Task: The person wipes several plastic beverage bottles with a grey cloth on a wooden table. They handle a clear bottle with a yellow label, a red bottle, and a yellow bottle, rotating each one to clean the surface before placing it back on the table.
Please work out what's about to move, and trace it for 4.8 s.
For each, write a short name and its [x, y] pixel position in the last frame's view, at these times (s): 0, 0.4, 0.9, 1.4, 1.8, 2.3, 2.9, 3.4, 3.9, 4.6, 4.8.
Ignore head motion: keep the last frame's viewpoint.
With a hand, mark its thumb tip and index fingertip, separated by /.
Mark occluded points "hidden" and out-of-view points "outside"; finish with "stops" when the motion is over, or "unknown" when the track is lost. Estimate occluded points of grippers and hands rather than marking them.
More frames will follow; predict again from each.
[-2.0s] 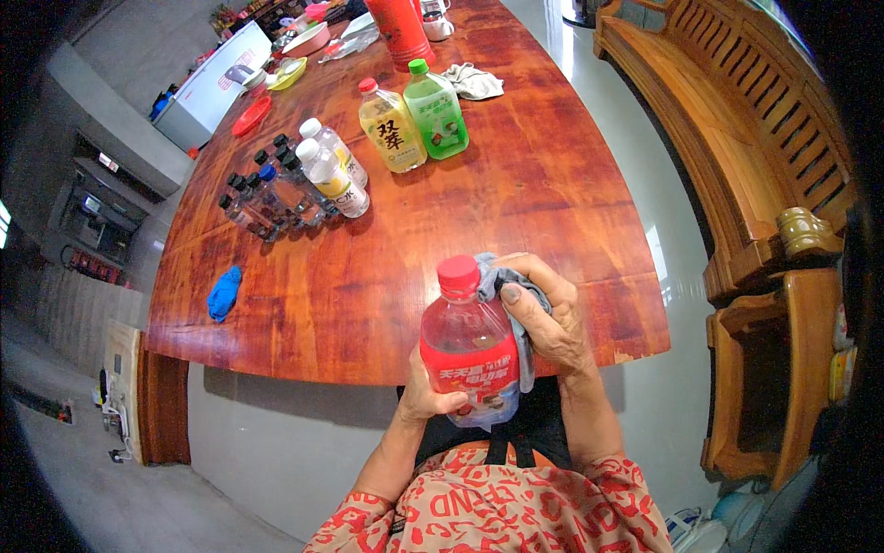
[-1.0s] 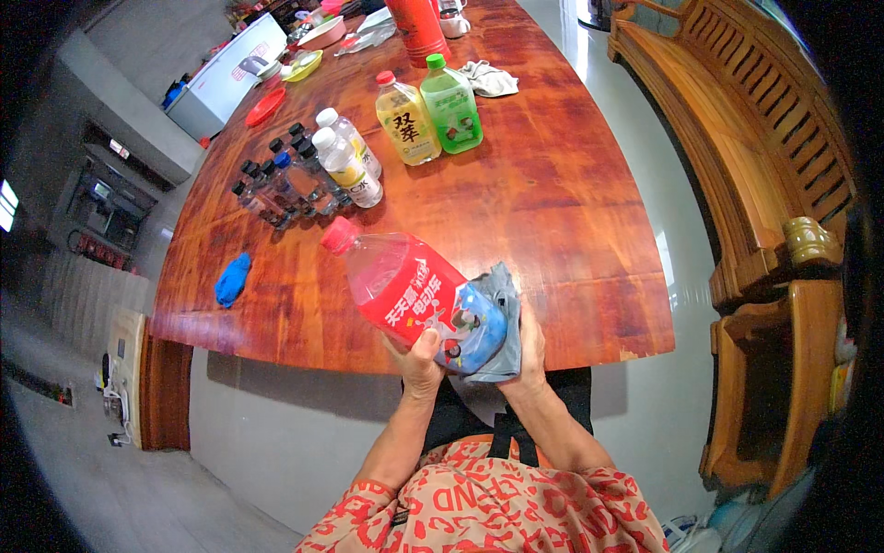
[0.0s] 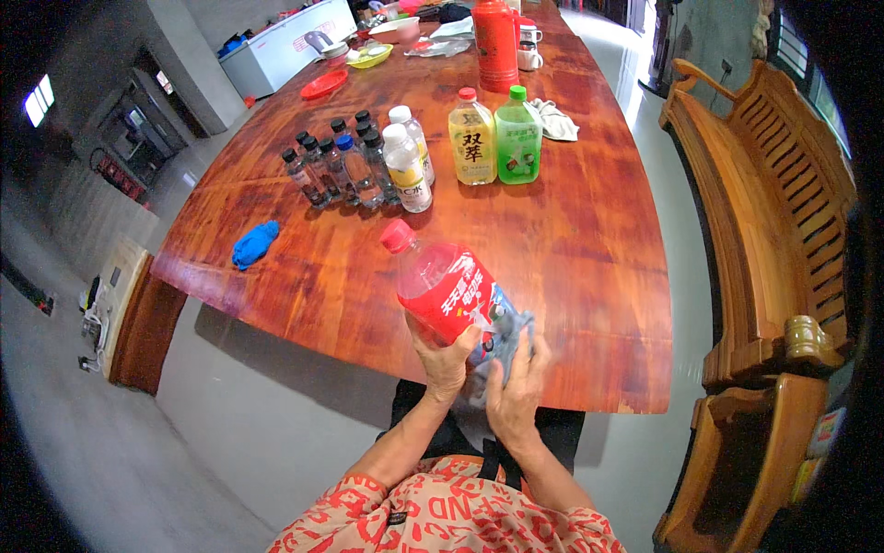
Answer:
red-labelled bottle with red cap: [447, 294] [439, 283] [454, 213] [444, 180] [437, 174] [439, 167] stops
grey cloth: [500, 348] [514, 327] [479, 309] [468, 280] [468, 226] [470, 213] [484, 225] [491, 232] [507, 243] [509, 250] [523, 273]
yellow-labelled bottle with red cap: [472, 141] [472, 141] [472, 141] [472, 141] [472, 141] [472, 141] [472, 141] [472, 141] [472, 141] [486, 151] [497, 163]
green bottle with green cap: [518, 140] [518, 140] [518, 140] [518, 140] [518, 140] [518, 140] [518, 140] [524, 145] [547, 139] stops
left hand: [476, 327]/[430, 295] [473, 308]/[414, 276] [485, 240]/[428, 215] [476, 209]/[419, 190] [463, 208]/[411, 197] [459, 197]/[417, 194] [494, 247]/[469, 224] [500, 254]/[482, 228] [509, 262]/[497, 235] [512, 267]/[499, 235] [520, 288]/[519, 254]
right hand: [491, 364]/[524, 330] [507, 349]/[518, 322] [477, 286]/[489, 260] [464, 251]/[476, 231] [461, 230]/[473, 214] [460, 219]/[472, 200] [522, 156]/[557, 124] [518, 162]/[536, 125] [535, 155]/[568, 118] [483, 175]/[500, 137] [496, 189]/[515, 149]

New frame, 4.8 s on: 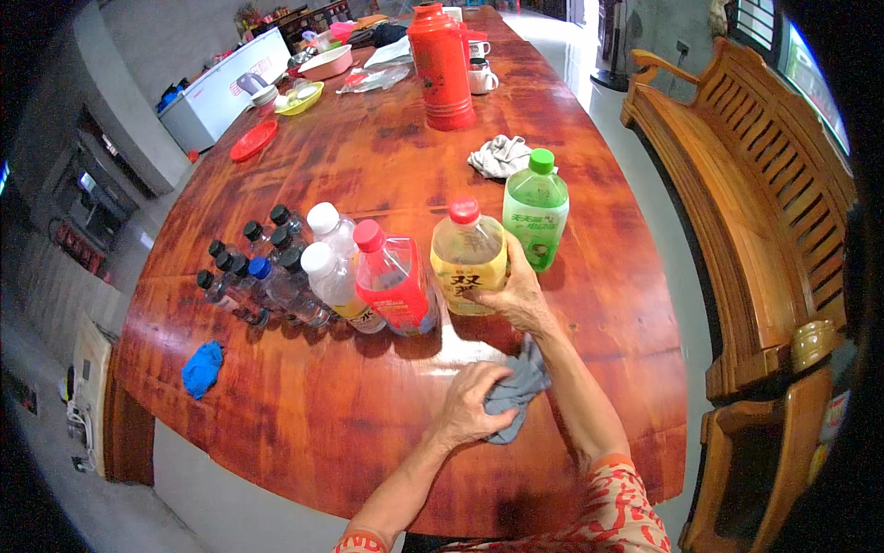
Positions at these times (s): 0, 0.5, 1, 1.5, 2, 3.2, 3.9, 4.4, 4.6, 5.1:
grey cloth: [517, 390] [516, 471] [536, 434] [499, 535] [500, 475] [479, 510] [500, 454] [473, 486] [482, 467] [477, 484]
yellow-labelled bottle with red cap: [468, 261] [493, 400] [434, 475] [446, 483] [465, 486] [436, 459] [440, 462] [422, 469] [425, 460] [437, 460]
left hand: [515, 410]/[511, 374] [521, 444]/[446, 361] [465, 487]/[394, 443] [492, 500]/[418, 445] [484, 506]/[416, 440] [462, 485]/[405, 422] [444, 487]/[395, 429] [418, 504]/[390, 435] [401, 495]/[385, 436] [430, 487]/[392, 423]
right hand: [472, 294]/[490, 231] [494, 429]/[515, 349] [496, 463]/[505, 431] [485, 529]/[503, 515] [494, 440]/[475, 419] [457, 511]/[483, 487] [506, 444]/[501, 413] [472, 481]/[473, 430] [482, 457]/[479, 419] [465, 485]/[475, 485]

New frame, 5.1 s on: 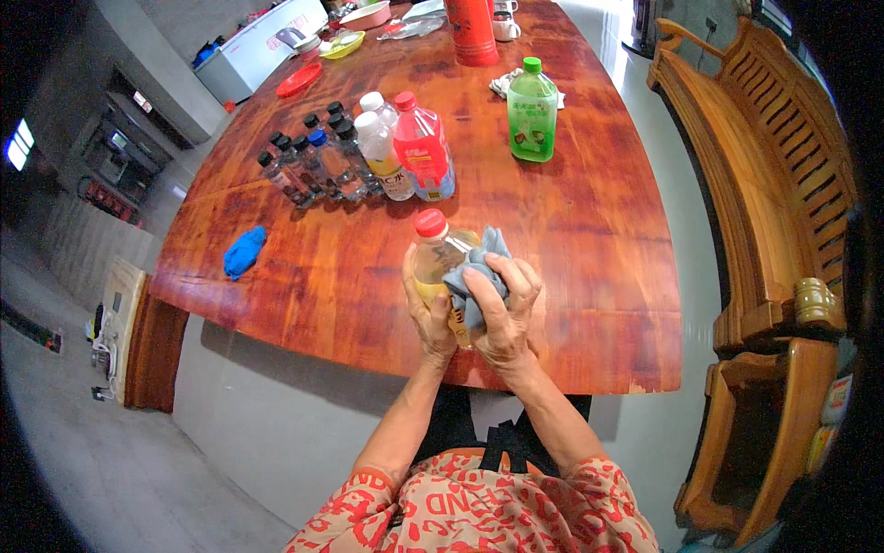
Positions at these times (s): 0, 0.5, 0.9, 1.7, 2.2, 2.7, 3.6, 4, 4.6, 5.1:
grey cloth: [475, 274] [481, 301] [470, 260] [502, 326] [489, 265] [489, 276] [441, 312] [436, 307] [470, 321] [449, 315]
yellow-labelled bottle with red cap: [445, 274] [443, 264] [439, 261] [456, 274] [460, 283] [456, 302] [434, 349] [437, 352] [456, 354] [450, 342]
left hand: [436, 292]/[411, 249] [423, 270]/[413, 242] [433, 270]/[417, 240] [445, 280]/[418, 247] [479, 304]/[427, 255] [448, 312]/[416, 253] [424, 335]/[395, 296] [423, 343]/[387, 292] [477, 324]/[452, 295] [488, 326]/[449, 290]
right hand: [467, 303]/[473, 277] [461, 340]/[449, 313] [459, 293]/[455, 260] [500, 349]/[492, 315] [484, 288]/[484, 246] [487, 287]/[478, 257] [442, 329]/[421, 302] [434, 317]/[422, 294] [457, 335]/[450, 293] [452, 330]/[436, 293]

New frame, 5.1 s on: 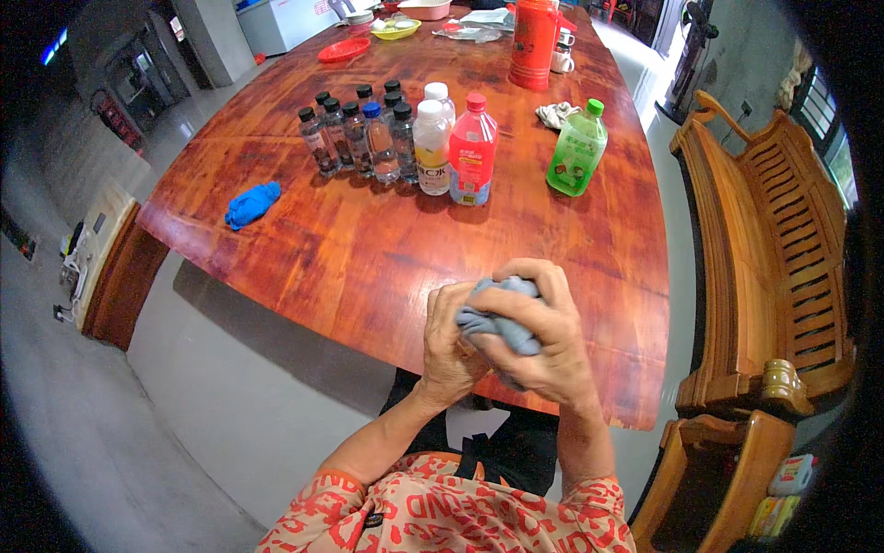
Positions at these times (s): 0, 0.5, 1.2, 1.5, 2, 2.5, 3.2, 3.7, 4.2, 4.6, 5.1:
grey cloth: [497, 315] [501, 297] [509, 285] [523, 330] [482, 285] [499, 341] [473, 334] [477, 305] [466, 337] [483, 340] [458, 351]
yellow-labelled bottle with red cap: [477, 342] [473, 329] [480, 335] [471, 332] [479, 341] [463, 337] [437, 334] [454, 336] [423, 334] [425, 330] [406, 335]
left hand: [514, 334]/[486, 292] [521, 343]/[470, 300] [514, 353]/[476, 297] [499, 358]/[465, 299] [493, 364]/[459, 297] [488, 370]/[453, 307] [457, 361]/[423, 299] [444, 352]/[413, 290] [408, 352]/[388, 293] [392, 340]/[365, 293] [428, 358]/[355, 324]
right hand: [494, 330]/[492, 291] [483, 283]/[486, 260] [504, 263]/[511, 242] [517, 318]/[525, 289] [471, 277]/[472, 257] [492, 361]/[509, 311] [477, 340]/[495, 297] [478, 301]/[476, 282] [463, 344]/[484, 311] [486, 343]/[504, 320] [454, 362]/[479, 336]

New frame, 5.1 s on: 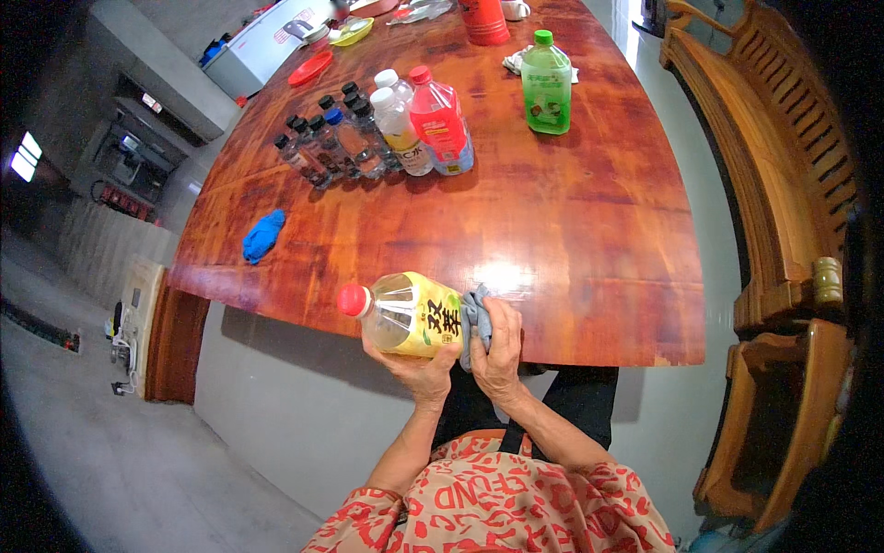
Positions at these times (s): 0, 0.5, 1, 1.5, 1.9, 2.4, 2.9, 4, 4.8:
grey cloth: [474, 321] [486, 280] [472, 310] [482, 294] [475, 323] [482, 287] [474, 319] [520, 310] [504, 321]
yellow-labelled bottle with red cap: [414, 317] [410, 305] [394, 296] [435, 322] [425, 314] [453, 331] [448, 341] [431, 298] [428, 308]
left hand: [441, 334]/[366, 317] [402, 319]/[378, 293] [379, 321]/[389, 277] [418, 345]/[427, 303] [418, 342]/[429, 293] [443, 356]/[441, 311] [462, 364]/[439, 309] [406, 327]/[403, 274] [415, 337]/[427, 286]
right hand: [474, 333]/[490, 300] [492, 274]/[488, 262] [478, 327]/[490, 283] [488, 294]/[475, 272] [475, 342]/[481, 303] [474, 298]/[472, 260] [469, 321]/[466, 290] [532, 296]/[495, 282] [500, 305]/[485, 283]

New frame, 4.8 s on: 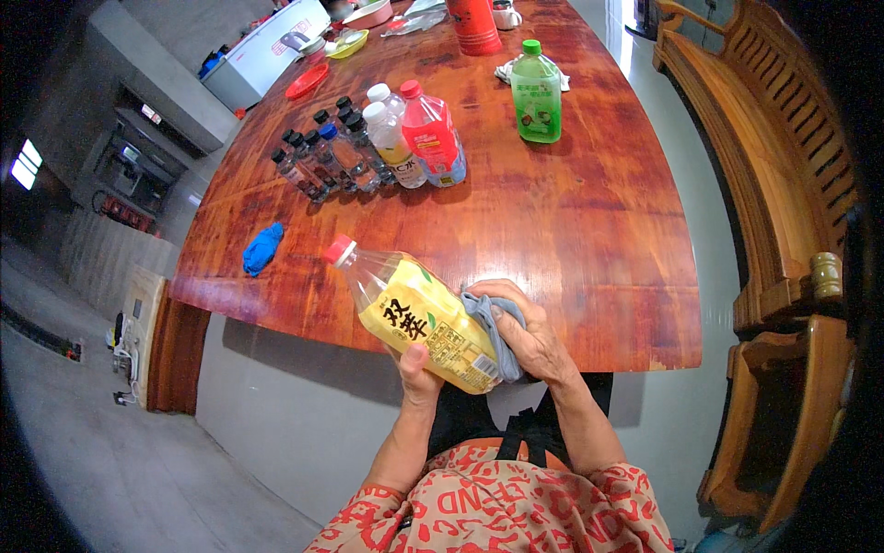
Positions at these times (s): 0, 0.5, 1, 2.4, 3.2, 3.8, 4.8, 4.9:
grey cloth: [495, 329] [483, 333] [493, 308] [492, 299] [504, 284] [483, 323] [492, 316] [492, 314]
yellow-labelled bottle with red cap: [421, 318] [422, 318] [457, 340] [457, 315] [470, 333] [428, 304] [406, 287] [407, 286]
left hand: [408, 346]/[421, 297] [441, 354]/[422, 305] [458, 386]/[441, 320] [510, 350]/[428, 285] [479, 379]/[431, 286] [450, 356]/[410, 287] [448, 322]/[399, 282] [447, 323]/[400, 282]
right hand: [489, 313]/[475, 292] [474, 345]/[489, 315] [480, 283]/[465, 278] [479, 316]/[490, 275] [496, 259]/[481, 251] [467, 335]/[482, 289] [489, 313]/[501, 280] [487, 312]/[498, 279]

